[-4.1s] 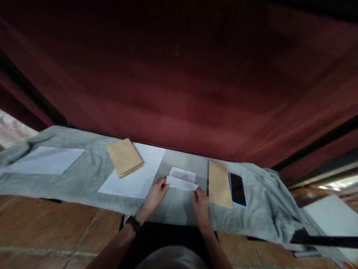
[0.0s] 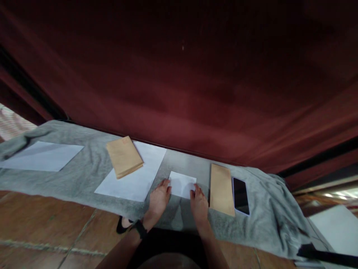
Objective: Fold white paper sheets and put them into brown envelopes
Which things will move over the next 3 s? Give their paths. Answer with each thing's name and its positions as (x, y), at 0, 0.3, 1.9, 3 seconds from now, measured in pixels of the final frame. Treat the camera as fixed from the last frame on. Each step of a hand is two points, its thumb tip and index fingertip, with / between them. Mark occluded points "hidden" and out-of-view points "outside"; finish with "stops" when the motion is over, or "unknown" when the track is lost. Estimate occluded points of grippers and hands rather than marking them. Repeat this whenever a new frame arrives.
left hand: (167, 188)/(169, 182) (180, 191)/(185, 181) (179, 192)/(179, 178) (176, 196)/(175, 182)
right hand: (194, 193)/(194, 186) (187, 188)/(185, 181) (179, 198)/(184, 185) (184, 199)/(192, 185)

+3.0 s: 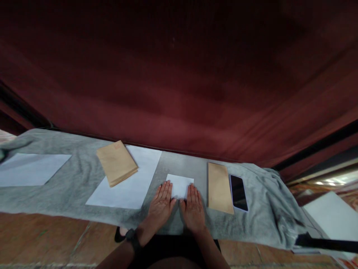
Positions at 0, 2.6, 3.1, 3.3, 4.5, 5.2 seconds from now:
left hand: (174, 199)/(172, 185) (169, 186)/(165, 170) (176, 193)/(182, 183) (183, 205)/(188, 192) (187, 226)/(189, 202) (186, 206)/(189, 192)
right hand: (183, 201)/(189, 187) (193, 187)/(191, 183) (192, 195)/(191, 186) (184, 193)/(181, 185) (187, 216)/(189, 199) (189, 218)/(189, 204)

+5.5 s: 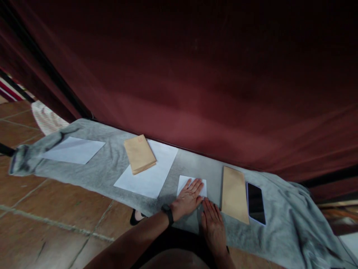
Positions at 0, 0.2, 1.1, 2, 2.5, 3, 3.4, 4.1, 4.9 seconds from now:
left hand: (202, 199)/(204, 186) (203, 199)/(204, 186) (203, 201)/(208, 192) (199, 202)/(204, 189) (194, 201)/(197, 186) (192, 201)/(194, 186) (186, 200)/(187, 183) (203, 196)/(204, 185) (188, 190)/(188, 178)
right hand: (204, 216)/(201, 204) (204, 216)/(202, 204) (204, 211)/(203, 198) (204, 200)/(205, 188) (200, 195)/(200, 184) (198, 194)/(202, 183) (201, 193)/(205, 182) (195, 206)/(197, 194) (194, 211)/(203, 198)

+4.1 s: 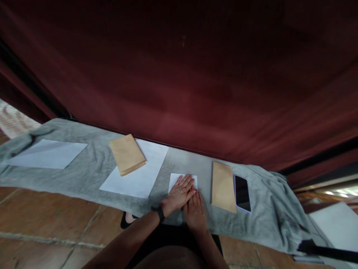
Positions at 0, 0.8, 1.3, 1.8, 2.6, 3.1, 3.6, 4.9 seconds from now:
brown envelope: (128, 153) (128, 153) (127, 153) (139, 162) (163, 180) (167, 183) (169, 188) (173, 184)
left hand: (194, 192)/(195, 181) (180, 187)/(179, 175) (125, 162)/(114, 161) unknown
right hand: (186, 203)/(188, 191) (185, 207)/(194, 193) (186, 209)/(192, 195) (185, 209)/(194, 195) (186, 196)/(180, 189) (186, 194)/(180, 190) unknown

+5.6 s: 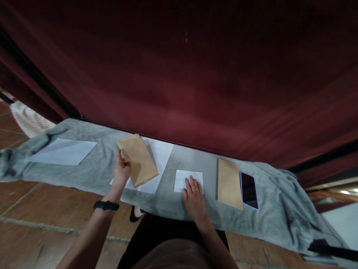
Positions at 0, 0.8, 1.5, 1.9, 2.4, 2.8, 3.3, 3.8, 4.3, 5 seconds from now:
folded white paper: (189, 181) (185, 179) (183, 177) (181, 175) (183, 177) (185, 182) (197, 180) (199, 172) (200, 179) (202, 181)
left hand: (131, 163)/(121, 150) (159, 170)/(159, 160) (195, 203)/(195, 184) (195, 203)/(196, 186) (196, 203)/(196, 186) (195, 203)/(197, 185) (189, 187)/(188, 174) (184, 184)/(188, 174) (179, 184)/(179, 172) (190, 193)/(189, 177)
right hand: (186, 190)/(186, 180) (186, 183)/(190, 173) (198, 189)/(197, 179) (199, 189)/(200, 178) (199, 189)/(201, 177) (199, 187)/(201, 176) (199, 187)/(202, 176) (189, 182)/(190, 172) (198, 184)/(202, 174) (203, 181)/(199, 181)

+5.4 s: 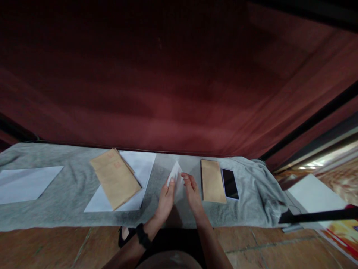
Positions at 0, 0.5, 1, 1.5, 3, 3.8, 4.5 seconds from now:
folded white paper: (176, 179) (176, 186) stops
left hand: (172, 183)/(176, 174) (166, 189)/(162, 181) (168, 194)/(172, 184) (170, 192)/(170, 180) (171, 198)/(171, 184) (169, 192)/(169, 179) (167, 192)/(165, 181)
right hand: (186, 179)/(181, 177) (188, 188)/(190, 181) (182, 188)/(183, 179) (177, 191)/(179, 181) (180, 199)/(185, 186) (177, 195)/(180, 183) (179, 195)/(185, 183)

